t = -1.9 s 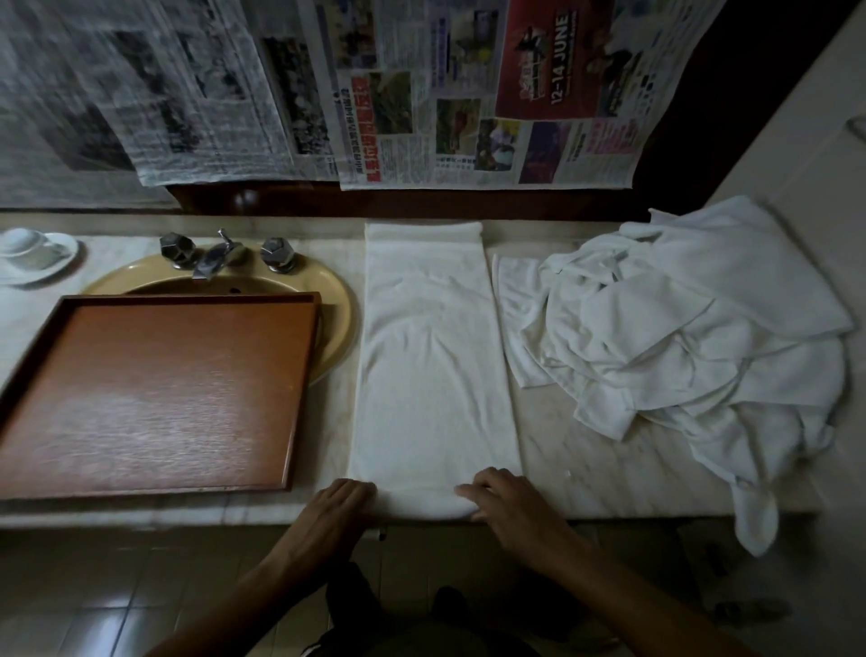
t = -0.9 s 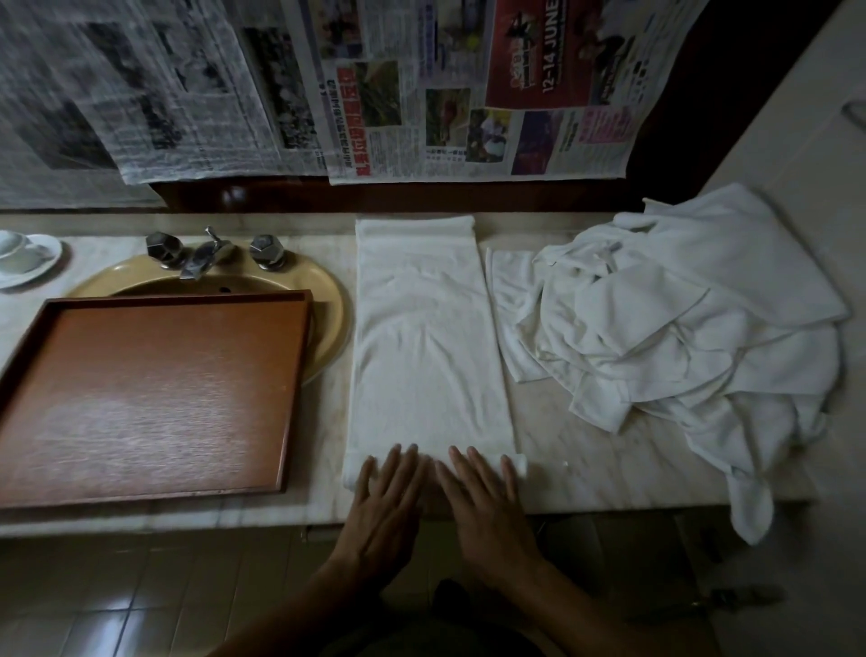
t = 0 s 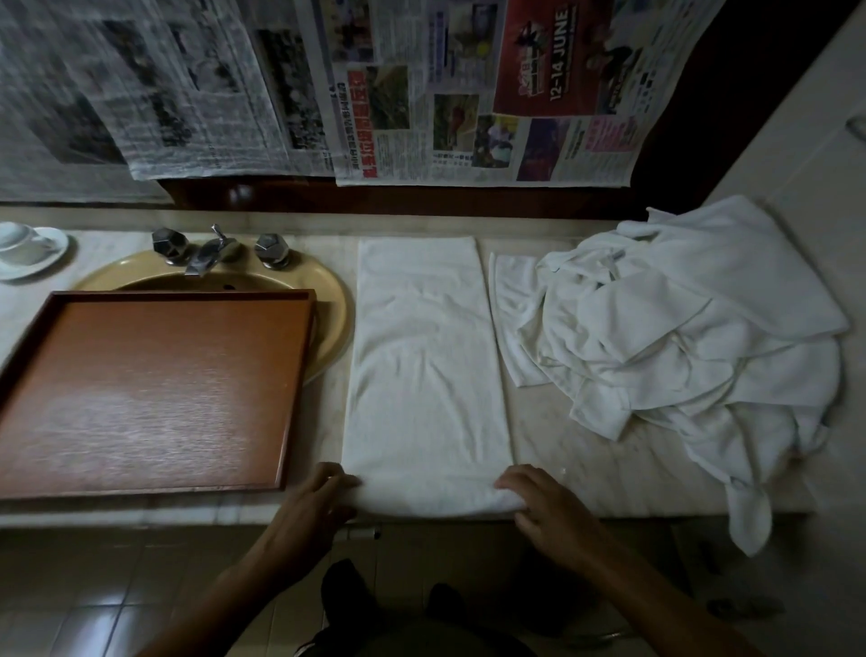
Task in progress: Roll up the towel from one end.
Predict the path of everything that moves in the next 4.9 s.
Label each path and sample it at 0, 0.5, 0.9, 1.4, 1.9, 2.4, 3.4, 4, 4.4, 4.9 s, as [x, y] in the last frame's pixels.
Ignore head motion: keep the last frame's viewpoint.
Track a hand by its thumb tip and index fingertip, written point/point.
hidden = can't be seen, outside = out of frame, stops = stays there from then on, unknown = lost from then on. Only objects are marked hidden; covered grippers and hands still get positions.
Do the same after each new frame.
white hand towel: [425, 382] [425, 370] [425, 370] [424, 363] [428, 395] [429, 389] [429, 375] [427, 398] [429, 396] [429, 386]
left hand: [354, 519]/[362, 487] [348, 471]/[351, 471] [404, 505]/[404, 461] [381, 490]/[397, 434] [363, 521]/[369, 470] [372, 486]/[367, 479] [399, 479]/[385, 443] [387, 483]/[381, 474] [386, 473]/[369, 452] [408, 489]/[414, 434]
right hand: [517, 514]/[492, 485] [509, 464]/[507, 453] [469, 514]/[456, 464] [475, 495]/[456, 438] [473, 513]/[467, 470] [484, 482]/[475, 471] [480, 484]/[457, 436] [474, 472]/[471, 455] [476, 533]/[449, 473] [447, 488]/[445, 436]

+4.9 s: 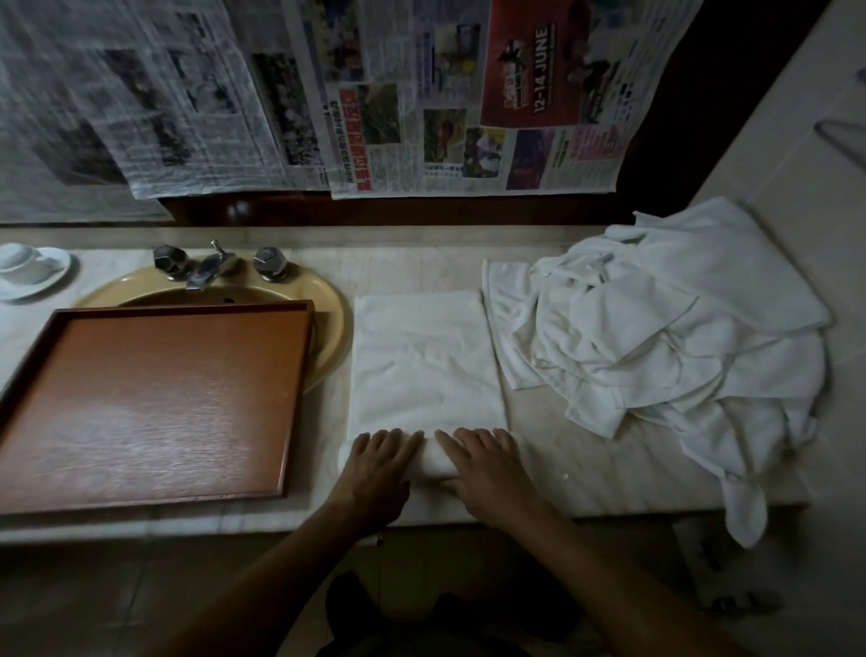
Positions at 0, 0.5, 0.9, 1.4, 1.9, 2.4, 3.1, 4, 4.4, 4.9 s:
white hand towel: [426, 390] [424, 426] [428, 423] [427, 417] [426, 430] [431, 443] [431, 443] [426, 429] [426, 426] [426, 411]
left hand: [409, 492]/[413, 438] [392, 496]/[388, 487] [396, 475]/[383, 481] [404, 538]/[414, 468] [390, 512]/[390, 463] [397, 536]/[393, 478] [398, 539]/[384, 489] [372, 474]/[353, 452] [374, 463]/[353, 424] [398, 457]/[404, 396]
right hand: [447, 490]/[444, 439] [447, 499]/[445, 475] [445, 507]/[435, 481] [463, 521]/[433, 458] [449, 515]/[435, 460] [511, 486]/[533, 491] [496, 490]/[509, 463] [488, 459]/[494, 445] [455, 502]/[449, 448] [461, 459]/[450, 399]

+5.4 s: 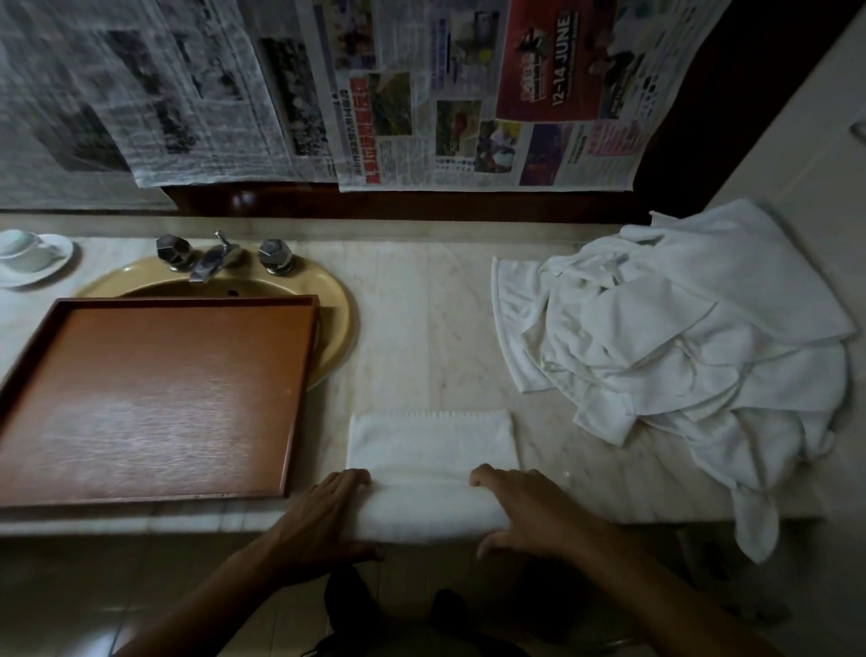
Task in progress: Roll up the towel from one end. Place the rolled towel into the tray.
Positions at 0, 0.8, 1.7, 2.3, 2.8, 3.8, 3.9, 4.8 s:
white hand towel: [430, 485] [429, 461] [435, 482] [408, 475] [357, 474] [220, 406] [233, 395] [280, 383]
left hand: [385, 556]/[374, 485] [387, 460]/[358, 434] [408, 520]/[402, 463] [362, 464]/[368, 471] [319, 455]/[309, 440] [156, 460]/[143, 449] [201, 470]/[170, 443] [284, 402]/[249, 356]
right hand: [476, 555]/[469, 481] [459, 522]/[426, 456] [471, 518]/[430, 453] [461, 502]/[428, 439] [395, 516]/[393, 436] [254, 308]/[278, 309] [233, 299]/[280, 302] [257, 310]/[278, 304]

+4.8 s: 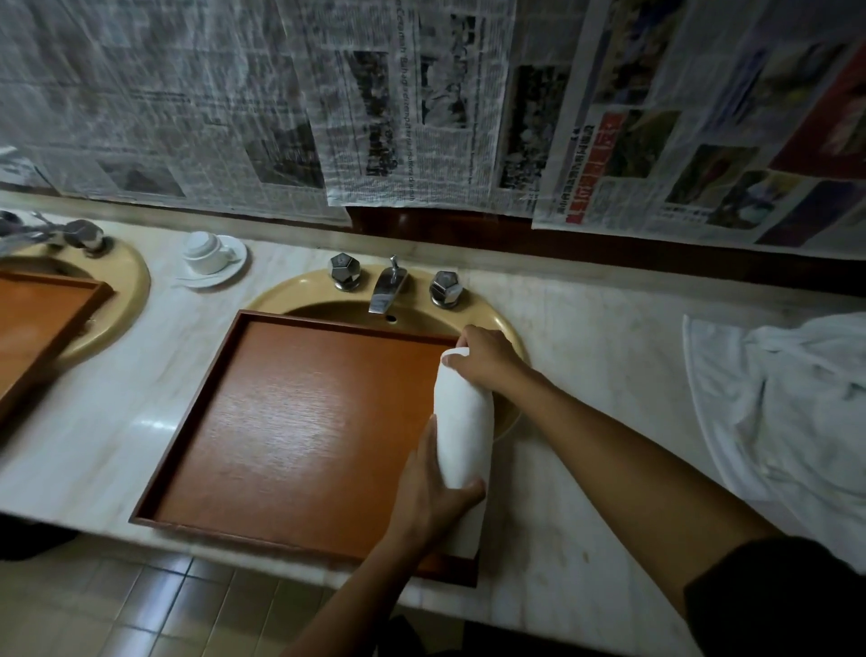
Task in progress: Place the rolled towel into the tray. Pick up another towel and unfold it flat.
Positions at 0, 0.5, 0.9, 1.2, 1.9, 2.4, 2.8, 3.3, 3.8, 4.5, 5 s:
white hand towel: [463, 444] [455, 455] [457, 456] [456, 457] [457, 462] [456, 466] [453, 457] stops
left hand: [487, 482]/[441, 415] [475, 389]/[442, 364] [468, 380]/[460, 374] [465, 464]/[442, 441] [475, 568]/[428, 473] [429, 589]/[425, 505] [403, 553]/[404, 521] [531, 480]/[538, 463] [839, 449]/[848, 430] outside outside
right hand: [442, 357]/[459, 351] [483, 399]/[493, 384] [479, 423]/[494, 392] [479, 492]/[483, 461] [448, 363]/[482, 354] [467, 366]/[484, 366] [513, 458]/[523, 447] [705, 539]/[707, 525] outside outside outside

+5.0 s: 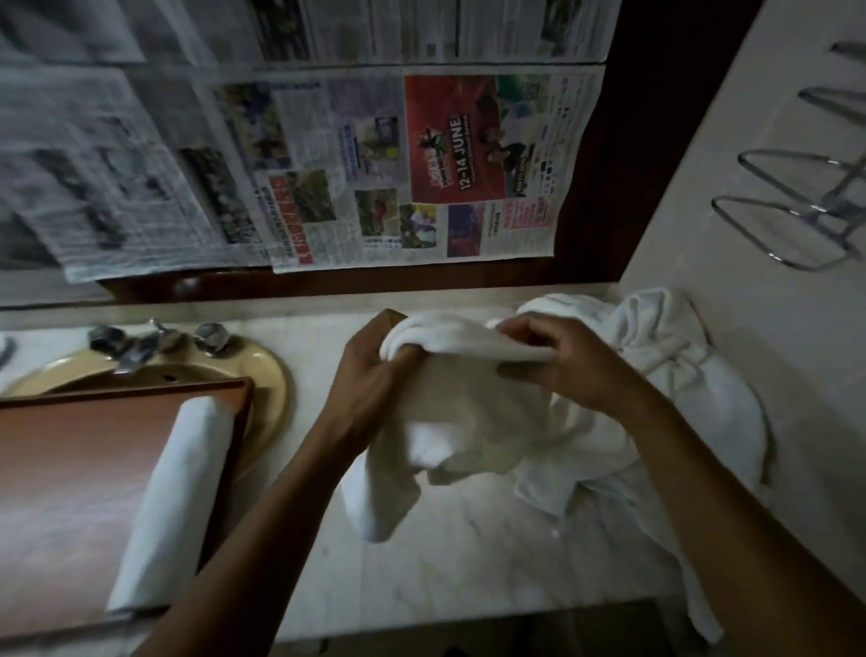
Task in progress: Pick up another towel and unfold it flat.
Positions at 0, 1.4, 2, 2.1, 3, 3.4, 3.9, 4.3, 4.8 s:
white hand towel: [453, 406] outside outside outside outside outside outside [373, 549] [385, 439]
left hand: [416, 338]/[424, 343] outside outside outside outside [99, 654]/outside [187, 645]/outside [245, 453]/[232, 456] [280, 295]/[277, 294]
right hand: [496, 374]/[492, 339] outside outside outside outside [464, 640]/[457, 645] [494, 621]/[494, 626] [475, 428]/[485, 431] [456, 288]/[461, 291]

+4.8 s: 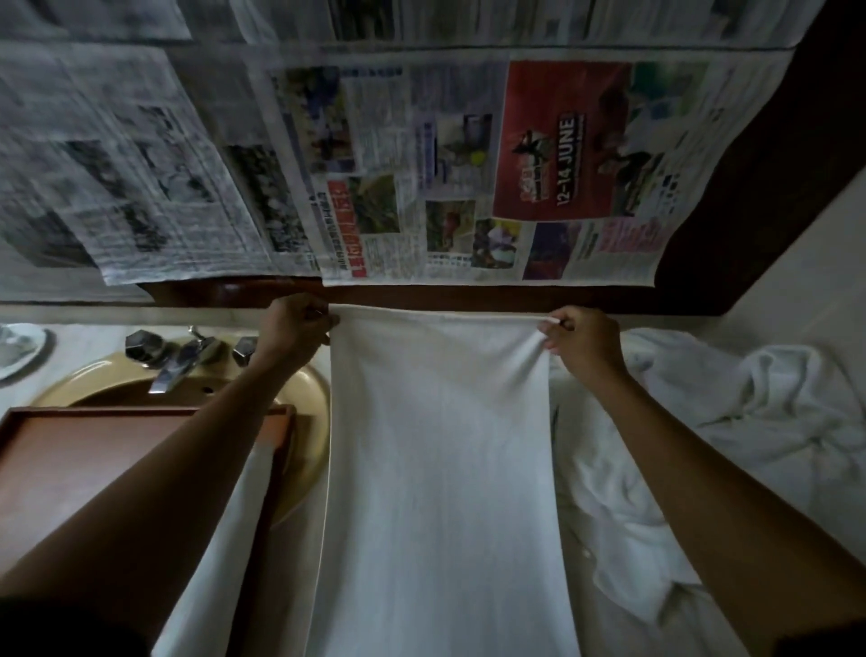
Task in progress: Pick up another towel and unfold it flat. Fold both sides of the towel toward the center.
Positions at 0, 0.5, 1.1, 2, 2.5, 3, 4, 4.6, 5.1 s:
white hand towel: [442, 494] [437, 456] [440, 468] [433, 515] stops
pile of white towels: [724, 454] [724, 454] [701, 419] [698, 444] [698, 444] [698, 444] [728, 428] [721, 414] [676, 400]
left hand: [334, 320]/[331, 318] [364, 338]/[351, 321] [423, 429]/[415, 394] [374, 485]/[367, 449] [356, 610]/[354, 556] [371, 648]/[367, 585] [545, 547]/[526, 498] [562, 526]/[536, 506] [566, 532]/[542, 517]
right hand: [539, 323]/[543, 326] [512, 344]/[519, 316] [589, 369]/[596, 368] [510, 458]/[515, 430] [517, 561]/[521, 520] [474, 609]/[484, 555] [559, 438]/[552, 413] [562, 389]/[574, 374] [512, 348]/[517, 346]

